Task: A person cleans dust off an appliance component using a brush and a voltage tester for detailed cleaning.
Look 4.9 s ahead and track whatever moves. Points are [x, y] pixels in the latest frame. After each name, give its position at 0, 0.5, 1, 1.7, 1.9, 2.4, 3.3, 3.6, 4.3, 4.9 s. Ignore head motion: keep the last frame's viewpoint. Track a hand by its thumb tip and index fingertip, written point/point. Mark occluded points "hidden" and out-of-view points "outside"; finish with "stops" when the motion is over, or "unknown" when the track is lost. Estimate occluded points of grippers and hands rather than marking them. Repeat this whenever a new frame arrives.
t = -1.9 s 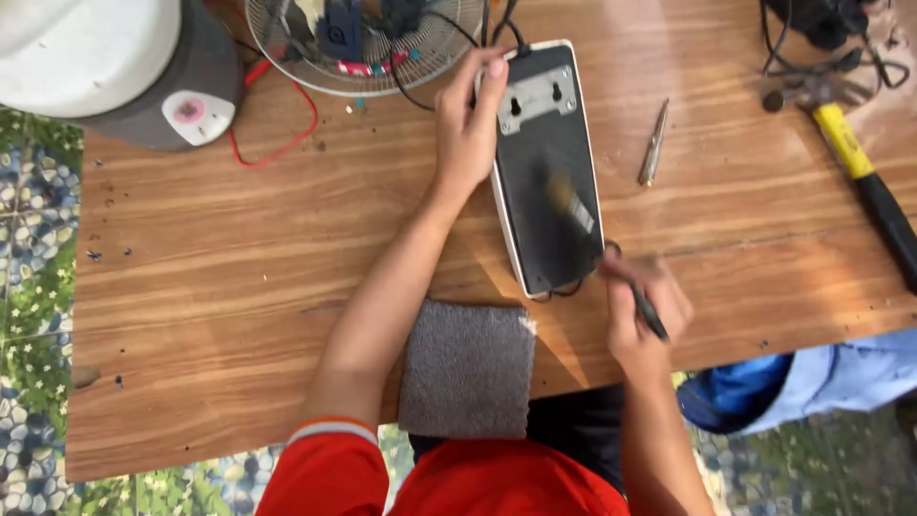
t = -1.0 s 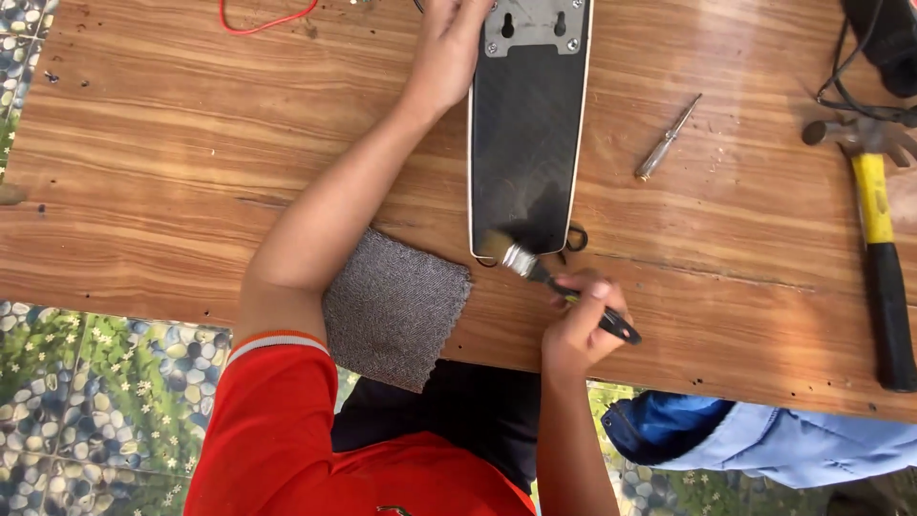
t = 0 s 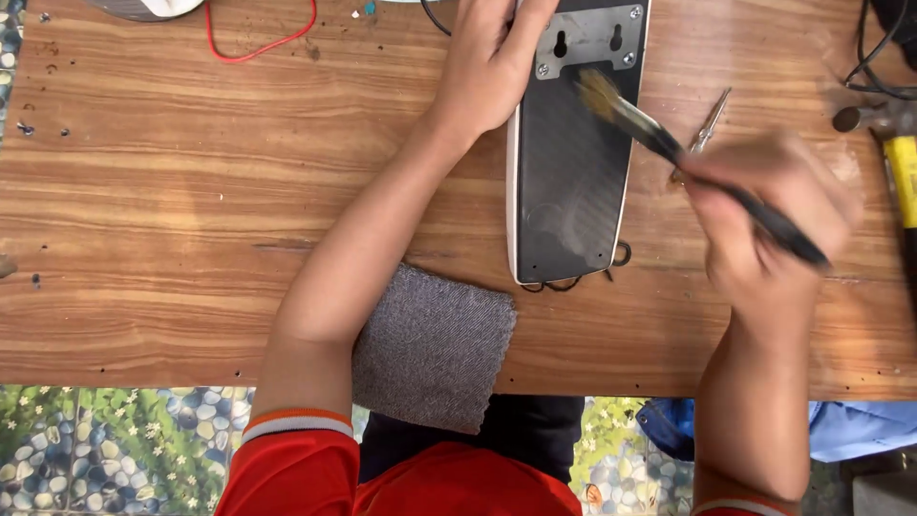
blue and white fan base with black underside: [576, 129] [572, 135] [570, 135] [569, 135] [564, 141] [549, 141] [556, 139] [561, 136] stops
black-handled paintbrush: [688, 163] [748, 154] [707, 228] [724, 172] [725, 189] [728, 209] [728, 138] [733, 191] [742, 193] [734, 189]
left hand: outside/[523, 20] outside outside outside/[552, 7] outside/[545, 10] outside/[524, 8] outside/[533, 1] outside [592, 0]/outside outside
right hand: [693, 182]/[682, 192] [705, 172]/[712, 154] [681, 250]/[662, 209] [694, 220]/[677, 155] [701, 207]/[677, 164] [715, 215]/[691, 196] [753, 192]/[700, 172] [720, 240]/[690, 215] [722, 222]/[702, 197] [712, 216]/[699, 178]

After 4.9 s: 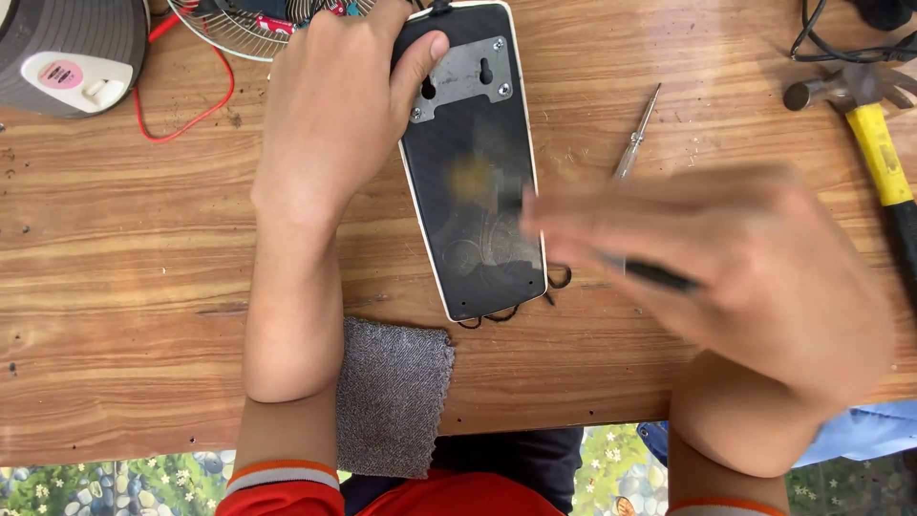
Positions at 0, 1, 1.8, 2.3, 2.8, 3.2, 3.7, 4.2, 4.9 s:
blue and white fan base with black underside: [473, 161] [505, 153] [547, 159] [504, 166] [494, 154] [465, 146] [458, 146] stops
black-handled paintbrush: [573, 232] [631, 166] [625, 62] [544, 104] [674, 63] [522, 90] [557, 158] [536, 151] [505, 210]
left hand: [440, 40]/[403, 24] [485, 11]/[465, 26] [458, 116]/[471, 39] [478, 54]/outside [545, 92]/[498, 9] [484, 48]/[484, 9] [604, 478]/[566, 449] [523, 468]/[505, 459] [521, 451]/[504, 446]
right hand: [561, 261]/[531, 227] [607, 188]/[591, 161] [558, 111]/[612, 56] [504, 155]/[525, 82] outside/[771, 94] [524, 79]/[520, 90] [595, 144]/[584, 157] [569, 156]/[557, 147] [517, 270]/[514, 245]

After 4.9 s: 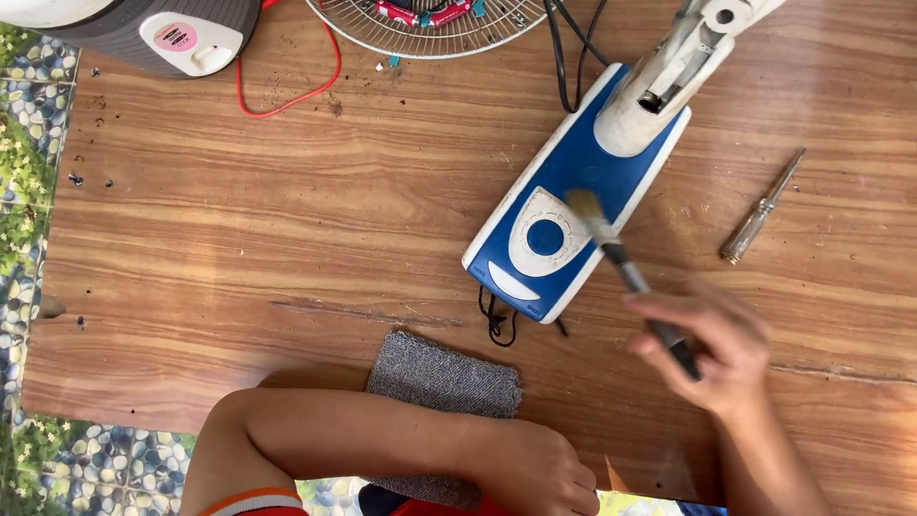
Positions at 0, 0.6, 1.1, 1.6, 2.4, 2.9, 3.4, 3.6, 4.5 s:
black-handled paintbrush: [632, 277] [727, 239] [646, 296] [647, 292] [683, 301] [712, 320] [705, 321] [709, 318] [691, 319]
right hand: [635, 346]/[634, 317] [753, 278]/[736, 243] [669, 317]/[646, 283] [670, 317]/[662, 282] [682, 346]/[675, 298] [665, 330]/[675, 306] [625, 315]/[628, 299] [626, 313]/[641, 298] [654, 332]/[665, 283]

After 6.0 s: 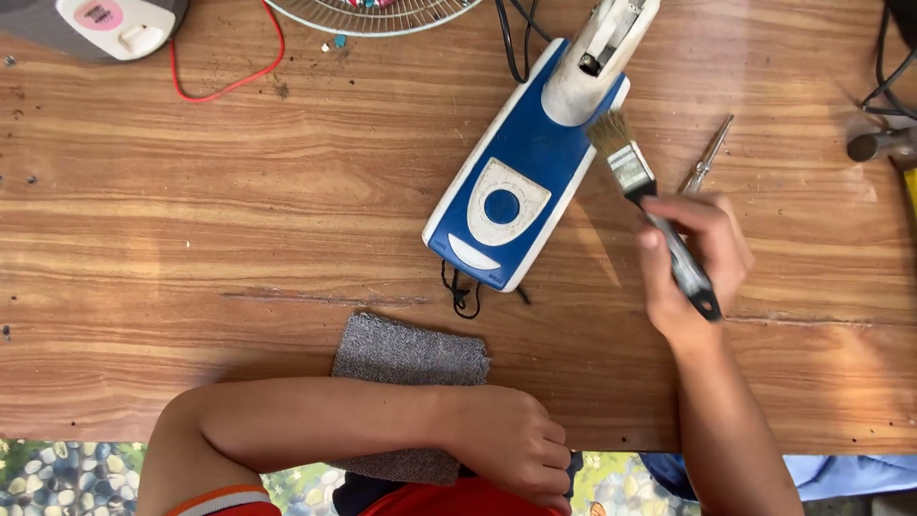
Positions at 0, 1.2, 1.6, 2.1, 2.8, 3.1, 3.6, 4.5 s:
blue and white fan base with black underside: [530, 155] [530, 155] [534, 160] [551, 186] [535, 210] stops
black-handled paintbrush: [656, 218] [588, 252] [588, 252] [588, 252] hidden hidden hidden hidden
clear voltage tester screwdriver: [704, 165] [704, 165] [731, 157] [714, 217] [655, 251] [662, 258] [661, 253] [663, 239]
left hand: [558, 512]/[548, 476] [579, 502]/[552, 468] [549, 283]/[532, 212] [565, 334]/[566, 247] [580, 360]/[583, 290] [582, 362]/[590, 288] [583, 362]/[590, 288] [587, 356]/[589, 286]
right hand: [649, 227]/[651, 209] [701, 169]/[739, 154] [732, 189]/[695, 170] [749, 215]/[711, 158] [617, 208]/[611, 222] [650, 204]/[600, 206] [627, 189]/[602, 215] [609, 181]/[581, 227]

